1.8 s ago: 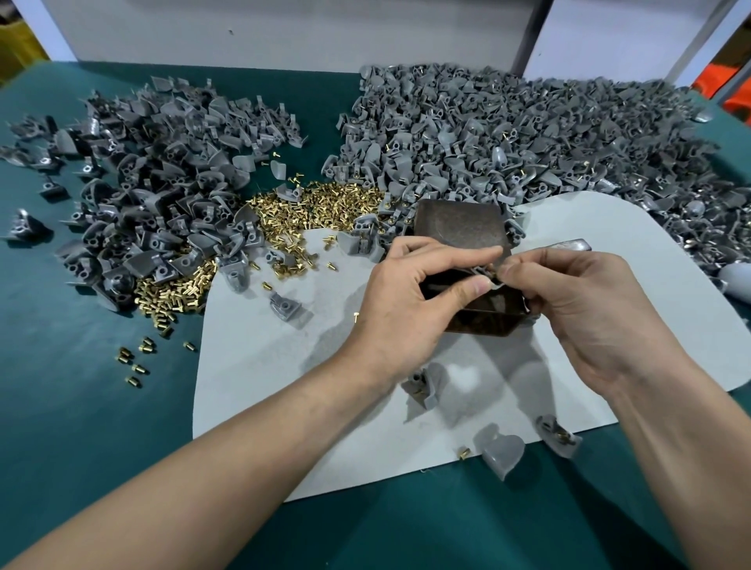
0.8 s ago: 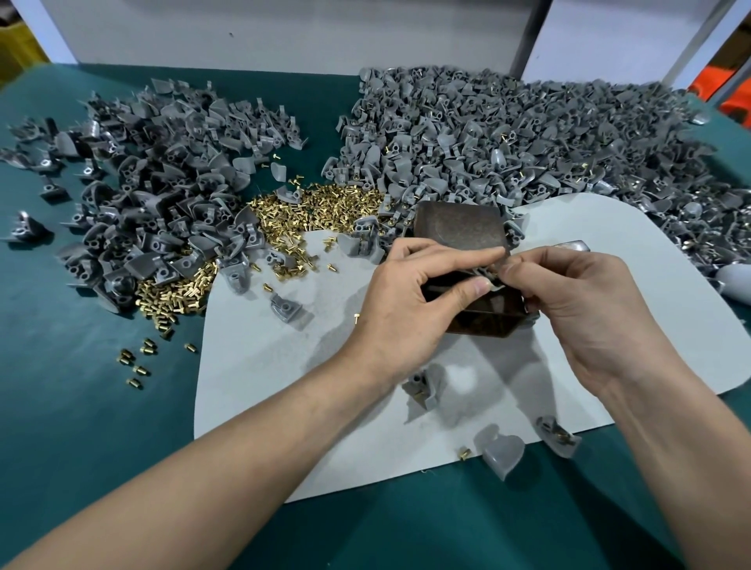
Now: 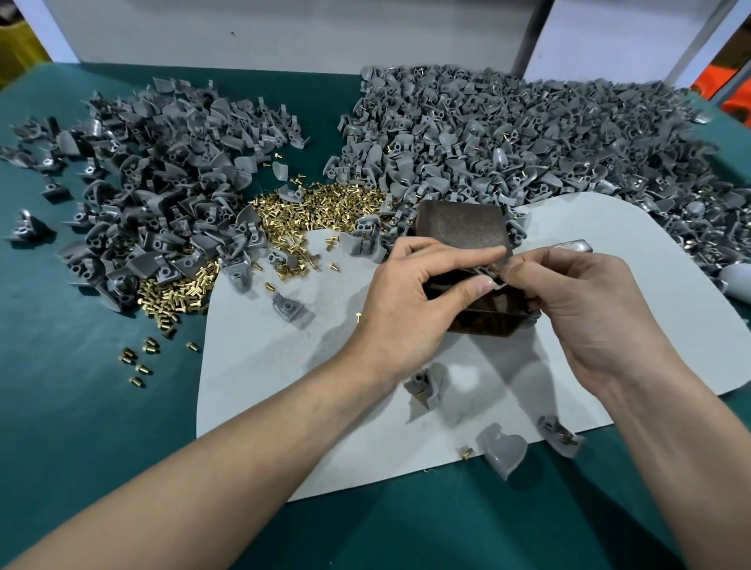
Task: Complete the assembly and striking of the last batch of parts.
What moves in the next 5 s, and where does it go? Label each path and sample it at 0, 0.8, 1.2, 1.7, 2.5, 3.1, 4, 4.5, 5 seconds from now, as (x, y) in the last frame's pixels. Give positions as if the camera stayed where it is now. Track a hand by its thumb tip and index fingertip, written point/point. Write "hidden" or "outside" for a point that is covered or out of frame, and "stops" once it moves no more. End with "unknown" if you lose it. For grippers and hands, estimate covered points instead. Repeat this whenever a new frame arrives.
wooden-handled hammer: (571, 247) (571, 247) (571, 247) (571, 247) (597, 328) (689, 296) (599, 295) (595, 287) (667, 303)
left hand: (490, 280)/(500, 239) (491, 281)/(495, 242) (493, 284)/(502, 238) (488, 283)/(504, 244) (485, 286)/(497, 249) (480, 282)/(484, 275) (478, 280)/(490, 281) (484, 281)/(492, 285) (483, 282)/(485, 289)
right hand: (492, 268)/(499, 273) (497, 277)/(497, 281) (510, 281)/(502, 282) (509, 278)/(499, 280) (554, 315)/(587, 310) (633, 251)/(649, 297) (542, 263)/(575, 300) (539, 255)/(565, 296) (618, 233)/(579, 262)

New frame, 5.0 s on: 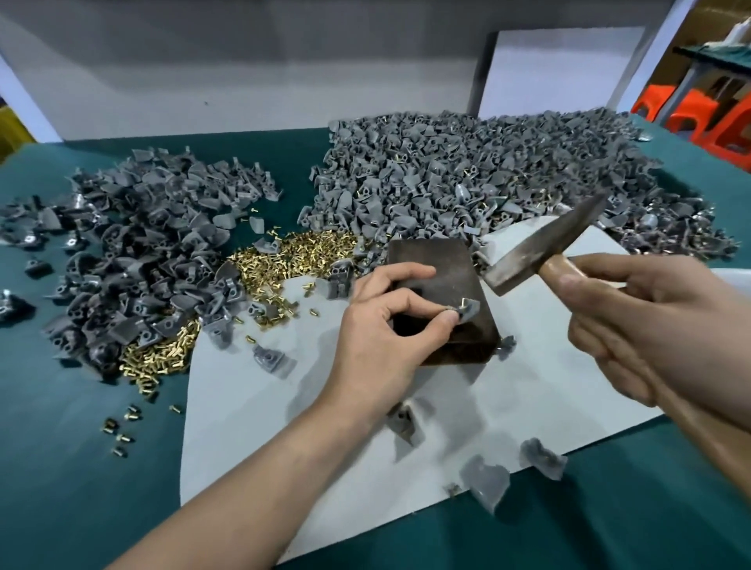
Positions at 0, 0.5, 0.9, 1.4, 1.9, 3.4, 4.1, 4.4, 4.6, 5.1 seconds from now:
wooden-handled hammer: (610, 323) (572, 300) (552, 275) (534, 300) (574, 279) (566, 338) (551, 294) (553, 302) (575, 288) (560, 297)
small grey plastic part: (465, 309) (458, 309) (451, 307) (445, 310) (453, 309) (450, 309) (438, 296) stops
small brass pin: (465, 303) (456, 304) (453, 306) (454, 307) (455, 307) (446, 303) (442, 297) stops
left hand: (453, 315)/(454, 322) (444, 315)/(436, 318) (439, 317)/(433, 312) (439, 315)/(436, 314) (438, 314)/(438, 317) (435, 307)/(431, 312) (445, 291)/(448, 270) (439, 296)/(443, 272) stops
right hand: (553, 265)/(533, 290) (560, 229)/(510, 265) (506, 251)/(497, 264) (503, 267)/(501, 281) (513, 266)/(523, 286) (558, 311)/(507, 316) (511, 298)/(509, 287) (502, 301)/(507, 305) (510, 271)/(515, 259) (515, 285)/(507, 290)

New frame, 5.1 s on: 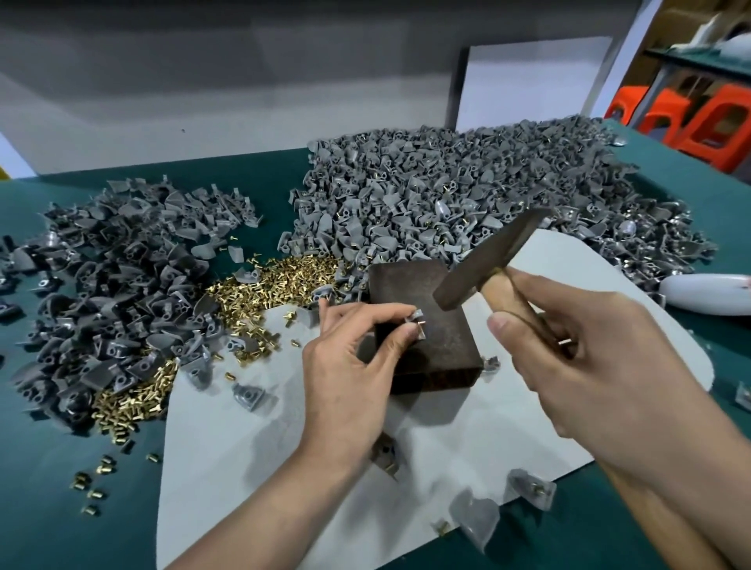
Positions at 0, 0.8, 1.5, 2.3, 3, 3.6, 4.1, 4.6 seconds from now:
wooden-handled hammer: (534, 331) (526, 323) (520, 316) (522, 333) (511, 359) (539, 347) (525, 358) (516, 363)
small grey plastic part: (417, 323) (415, 322) (407, 321) (401, 317) (413, 332) (417, 327) (424, 323) (418, 323)
left hand: (422, 328)/(422, 304) (417, 326)/(416, 307) (406, 327)/(407, 312) (398, 315)/(399, 305) (407, 313)/(414, 304) (440, 345)/(423, 310) (427, 337)/(420, 329) (417, 330)/(415, 313)
right hand: (491, 315)/(485, 318) (469, 311)/(480, 333) (459, 305)/(476, 332) (476, 312)/(482, 317) (465, 348)/(477, 371) (501, 335)/(502, 332) (498, 347)/(487, 328) (475, 350)/(466, 345)

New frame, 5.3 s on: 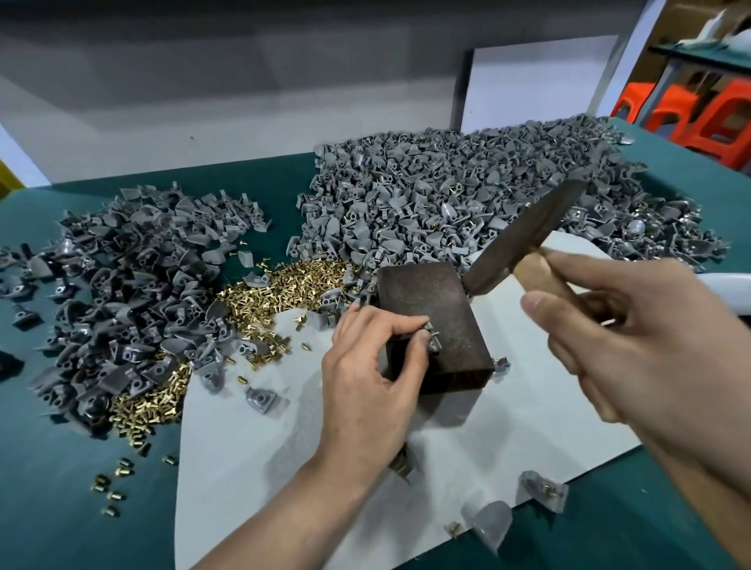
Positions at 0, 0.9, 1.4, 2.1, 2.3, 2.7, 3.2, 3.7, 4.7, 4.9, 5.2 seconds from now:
wooden-handled hammer: (569, 311) (514, 352) (515, 346) (538, 321) (538, 321) (542, 379) (542, 365) (590, 365) (576, 372) stops
small grey plastic part: (431, 337) (427, 335) (424, 335) (426, 342) (426, 342) (436, 324) (432, 326) (428, 331) (572, 332) (541, 333) (520, 333)
small brass pin: (434, 334) hidden hidden (429, 337) (430, 337) hidden hidden hidden (562, 333) (540, 332) (512, 332)
left hand: (425, 331)/(429, 325) (427, 331)/(423, 334) (422, 332)/(422, 336) (421, 331)/(426, 334) (422, 328)/(427, 325) (417, 344)/(430, 332) (439, 333)/(436, 292) (438, 339)/(438, 320) (596, 362)/(572, 321) (575, 358)/(542, 322) (541, 347)/(527, 318)
right hand: (521, 295)/(497, 271) (468, 336)/(469, 337) (469, 329)/(487, 341) (478, 313)/(485, 328) (484, 305)/(492, 314) (495, 331)/(486, 350) (497, 348)/(500, 356) (543, 317)/(530, 323) (535, 330)/(528, 339) (534, 329)/(525, 335) (534, 327)/(525, 329)

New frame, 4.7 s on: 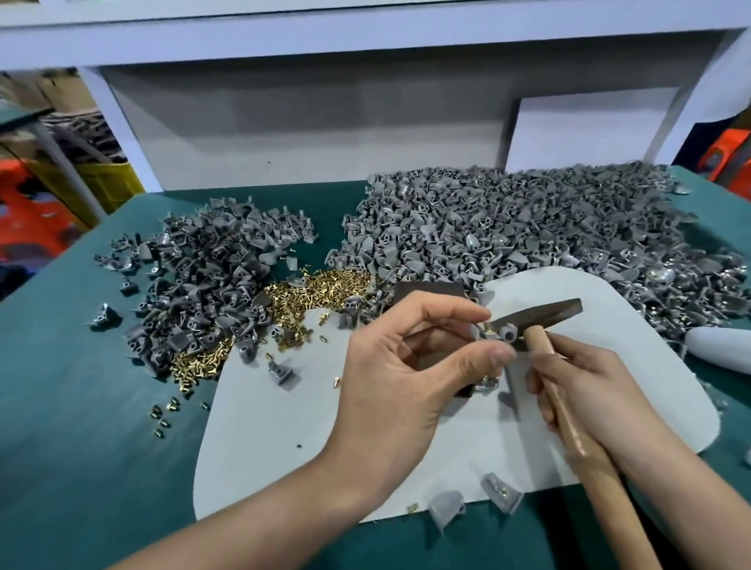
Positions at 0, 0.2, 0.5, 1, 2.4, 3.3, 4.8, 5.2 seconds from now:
wooden-handled hammer: (561, 400) (558, 395) (559, 396) (529, 384) (505, 371) (565, 389) (566, 372) (566, 372)
small grey plastic part: (498, 333) (476, 332) (470, 334) (428, 336) (430, 338) (402, 331) (418, 336) (420, 339)
small brass pin: (489, 333) (478, 333) (464, 333) hidden hidden hidden hidden (436, 333)
left hand: (512, 358)/(499, 325) (498, 354)/(479, 324) (485, 349)/(477, 323) (443, 345)/(433, 324) (433, 347)/(426, 333) (408, 333)/(405, 323) (414, 332)/(416, 322) (415, 332)/(423, 295)
right hand: (526, 355)/(520, 362) (525, 353)/(516, 358) (525, 351)/(514, 351) (494, 348)/(470, 332) (466, 354)/(448, 325) (486, 322)/(475, 300) (424, 343)/(416, 333) (436, 331)/(430, 327)

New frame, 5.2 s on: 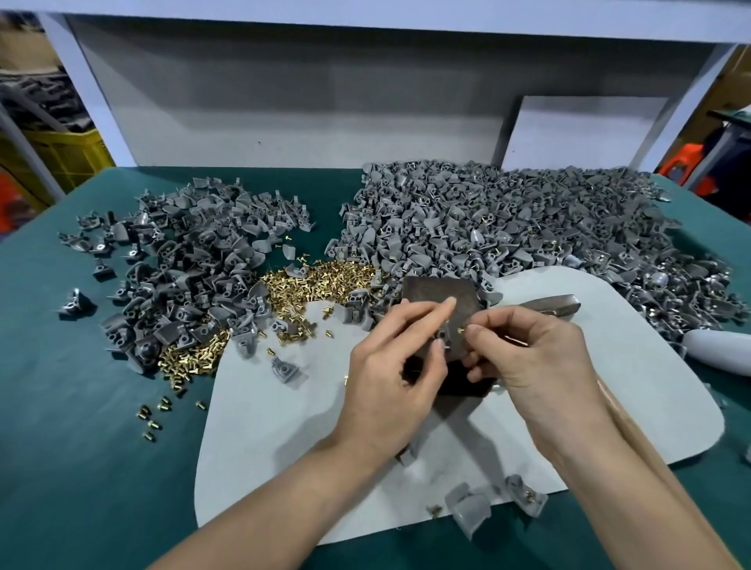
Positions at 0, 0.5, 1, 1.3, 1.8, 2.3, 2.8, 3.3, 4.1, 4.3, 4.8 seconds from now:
small grey plastic part: (444, 337) (453, 345) stops
small brass pin: (461, 331) (462, 347) stops
left hand: (439, 330)/(447, 292) (450, 349)/(458, 322) (454, 345)/(460, 320) (454, 342)/(461, 318) (456, 340)/(463, 317) (458, 342)/(463, 318) (456, 342)/(462, 320) (455, 342)/(459, 317) stops
right hand: (458, 329)/(457, 326) (459, 341)/(459, 334) (464, 343)/(466, 344) (471, 345)/(465, 341) (469, 344)/(465, 338) (469, 344)/(465, 343) (462, 344)/(465, 345) (463, 343)/(463, 346) (458, 343)/(461, 342) stops

